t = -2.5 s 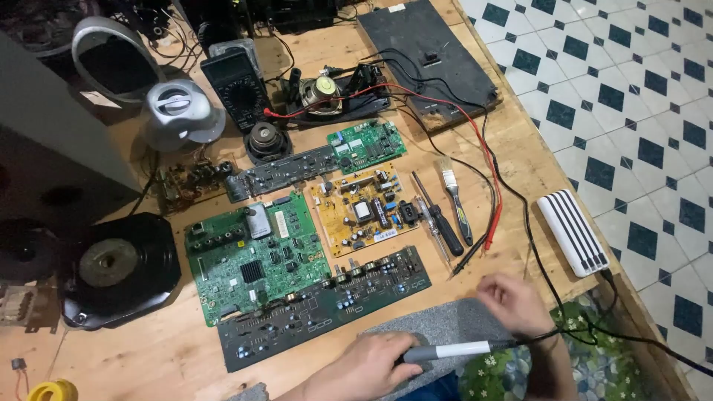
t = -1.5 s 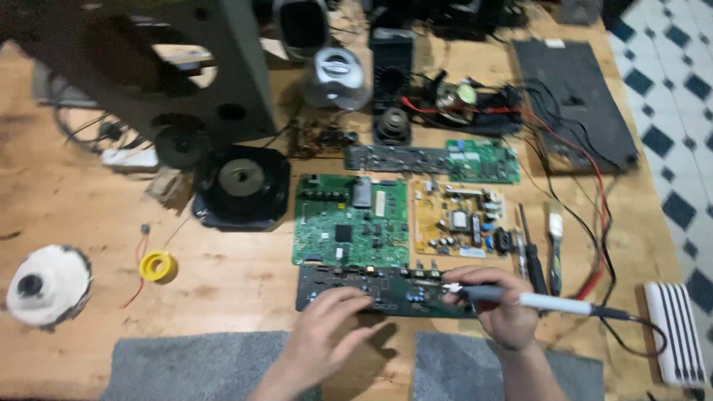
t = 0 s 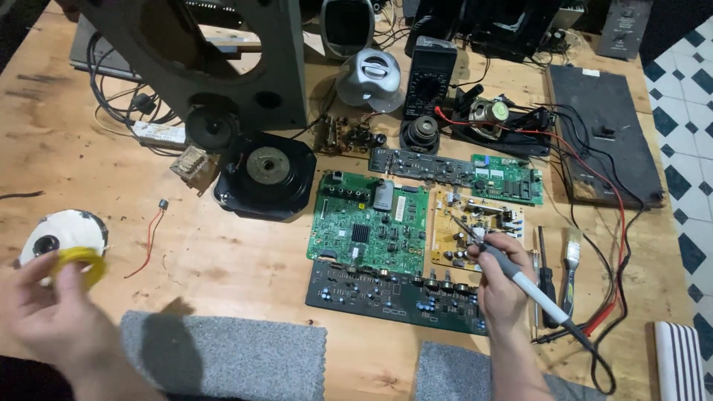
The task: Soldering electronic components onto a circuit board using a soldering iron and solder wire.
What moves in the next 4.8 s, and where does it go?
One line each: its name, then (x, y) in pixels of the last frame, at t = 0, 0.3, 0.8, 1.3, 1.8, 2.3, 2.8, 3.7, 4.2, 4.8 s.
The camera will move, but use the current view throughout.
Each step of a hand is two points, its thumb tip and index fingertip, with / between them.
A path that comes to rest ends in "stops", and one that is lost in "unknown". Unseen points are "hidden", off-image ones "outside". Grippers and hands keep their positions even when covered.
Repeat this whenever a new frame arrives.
grey and white soldering iron: (519, 278) (518, 272) (530, 192) (501, 181) (424, 193) (400, 200) (397, 202) (397, 207) (394, 211) (401, 208)
yellow solder wire spool: (77, 267) (267, 218) (314, 164) (301, 163) (311, 169) (306, 172) (307, 174) (295, 184) (295, 182) (304, 185)
left hand: (70, 265)/(55, 258) (261, 216)/(269, 199) (310, 161)/(312, 149) (305, 165)/(304, 150) (312, 171)/(315, 159) (311, 174)/(313, 162) (312, 177)/(313, 166) (294, 194)/(302, 177) (295, 192)/(301, 176) (303, 195)/(310, 179)
right hand: (482, 255)/(487, 244) (461, 269)/(465, 247) (484, 171)/(501, 162) (475, 167)/(490, 169) (400, 190)/(398, 187) (378, 198)/(380, 194) (377, 201)/(378, 196) (376, 203)/(378, 201) (375, 207)/(376, 206) (381, 204)/(381, 202)

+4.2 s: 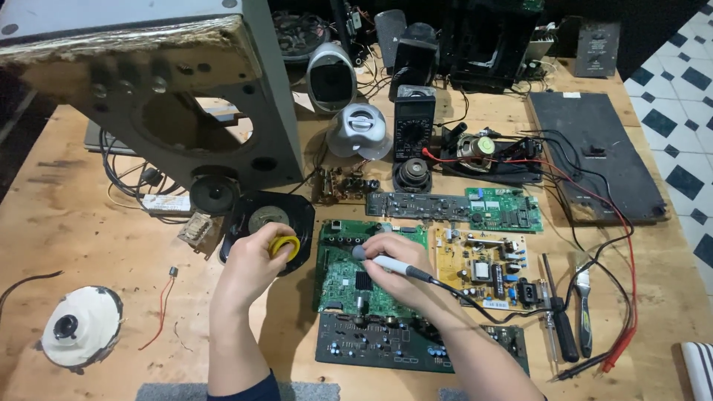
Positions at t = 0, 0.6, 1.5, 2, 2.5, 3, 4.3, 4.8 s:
grey and white soldering iron: (384, 262) (391, 258) (400, 255) (405, 254) (416, 251) (414, 249) (465, 248) (402, 263)
yellow solder wire spool: (284, 247) (293, 248) (305, 247) (316, 248) (322, 251) (325, 252) (302, 257) (273, 273)
left hand: (289, 251)/(293, 234) (296, 252)/(302, 236) (308, 253)/(315, 239) (318, 252)/(325, 238) (324, 252)/(331, 241) (329, 252)/(336, 243) (293, 249)/(295, 242) (272, 270)/(278, 262)
right hand: (365, 260)/(366, 259) (371, 256)/(371, 255) (383, 254)/(380, 254) (388, 251)/(384, 253) (403, 251)/(395, 252) (402, 247)/(396, 252) (445, 234)/(448, 246) (393, 259)/(371, 258)

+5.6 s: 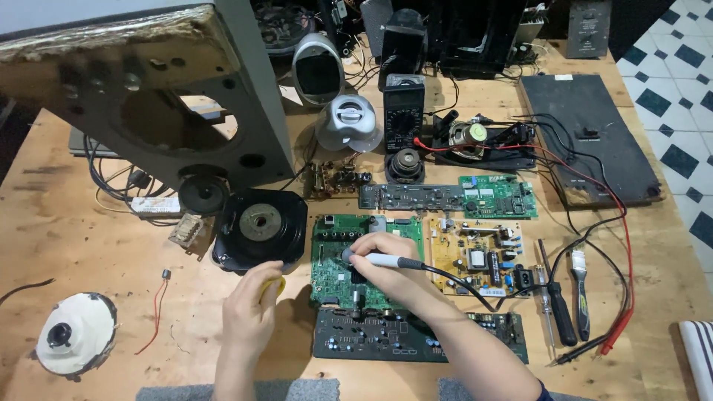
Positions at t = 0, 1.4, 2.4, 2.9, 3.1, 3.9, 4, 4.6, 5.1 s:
grey and white soldering iron: (377, 258) (374, 261) (371, 265) (371, 265) (371, 266) (385, 256) (389, 251) stops
yellow solder wire spool: (272, 287) (273, 293) hidden hidden hidden hidden (285, 294) (302, 290) (300, 291)
left hand: (274, 282)/(281, 276) (276, 287)/(282, 280) (291, 288)/(295, 283) (298, 291)/(300, 284) (298, 290)/(301, 284) (293, 286)/(295, 279) (298, 283)/(298, 275) (314, 283)/(315, 272) (311, 283)/(311, 272)
right hand: (352, 259)/(355, 264) (350, 261)/(352, 266) (347, 264)/(351, 267) (346, 262)/(350, 267) (346, 263)/(351, 267) (358, 254)/(361, 260) (363, 249)/(368, 260) (372, 241)/(375, 250) (370, 244)/(372, 253)

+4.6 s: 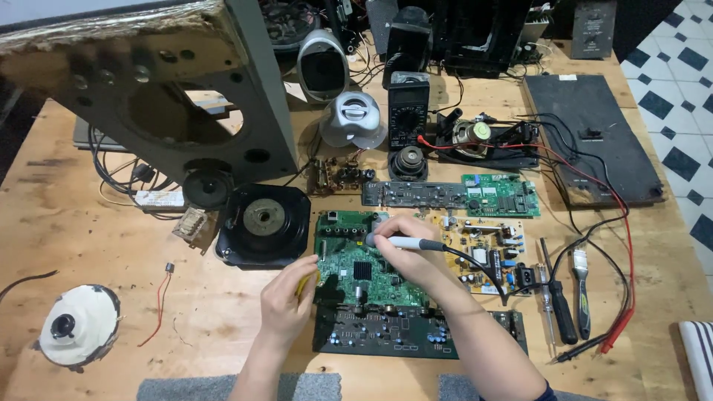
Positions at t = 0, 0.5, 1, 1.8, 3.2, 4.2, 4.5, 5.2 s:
grey and white soldering iron: (398, 242) (396, 244) (388, 253) (391, 251) (388, 256) (387, 256) stops
yellow solder wire spool: (304, 284) (302, 285) (293, 292) (294, 293) (297, 295) (300, 295) (294, 296) (288, 295)
left hand: (316, 277)/(317, 266) (314, 277)/(314, 267) (303, 279)/(307, 273) (304, 280)/(307, 273) (307, 284)/(312, 279) (310, 284)/(315, 279) (303, 284)/(309, 280) (297, 285)/(302, 280)
right hand: (375, 236)/(378, 245) (373, 239)/(375, 247) (363, 250)/(366, 257) (369, 250)/(373, 262) (359, 251)/(367, 261) (358, 255)/(362, 263) (359, 256)/(362, 265) (355, 259)/(358, 268)

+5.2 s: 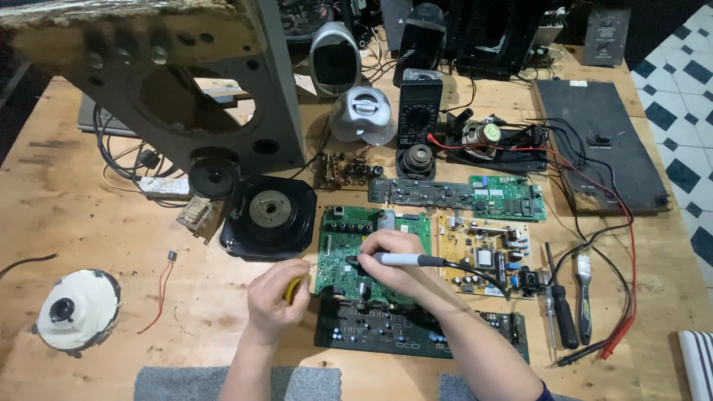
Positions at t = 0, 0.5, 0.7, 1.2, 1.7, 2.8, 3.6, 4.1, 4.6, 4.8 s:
grey and white soldering iron: (393, 258) (388, 265) (383, 266) (381, 266) (404, 255) (395, 252) (401, 252) (414, 247) (378, 270) (376, 268)
yellow solder wire spool: (293, 288) (281, 289) (277, 289) (279, 289) (273, 275) (291, 279) (293, 278) (269, 274) (260, 278) (258, 279)
left hand: (302, 278)/(308, 274) (290, 276)/(298, 271) (286, 277)/(293, 272) (289, 280)/(295, 276) (275, 269)/(276, 260) (293, 272)/(298, 262) (296, 273)/(300, 261) (276, 267)/(272, 261) (272, 272)/(269, 269) (271, 271)/(268, 269)
right hand: (362, 255)/(364, 264) (352, 262)/(357, 267) (348, 265)/(354, 266) (348, 266)/(352, 267) (367, 249)/(366, 258) (360, 251)/(357, 244) (362, 252)/(365, 261) (375, 245)/(379, 253) (344, 266)/(348, 273) (341, 269)/(347, 270)

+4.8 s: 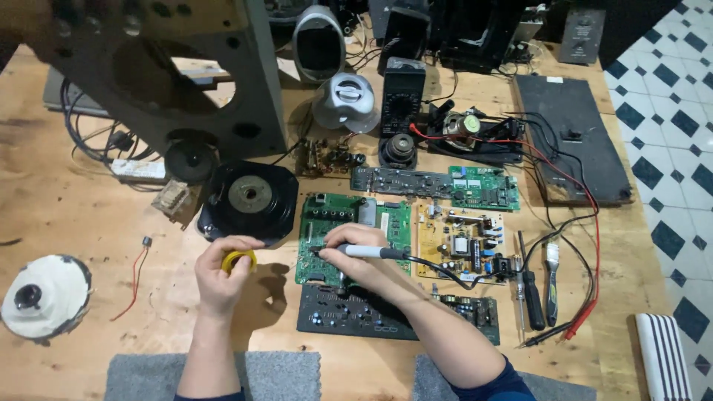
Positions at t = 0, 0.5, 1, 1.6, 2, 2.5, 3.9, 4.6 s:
grey and white soldering iron: (356, 251) (358, 250) (356, 251) (369, 273) (371, 270) (371, 270) (375, 275) (378, 276)
yellow solder wire spool: (238, 262) (234, 262) (242, 263) (244, 264) (245, 266) (248, 264) (240, 268) (255, 273)
left hand: (251, 254)/(249, 251) (250, 253)/(250, 251) (258, 254)/(259, 253) (261, 255)/(261, 253) (263, 257)/(262, 256) (266, 256)/(265, 256) (264, 257)/(260, 259) (279, 264)/(275, 264)
right hand: (322, 251)/(328, 253) (322, 248)/(327, 250) (322, 250)/(325, 251) (334, 266)/(341, 263) (337, 264)/(340, 260) (338, 263)/(339, 258) (337, 264)/(342, 261) (344, 265)/(348, 269)

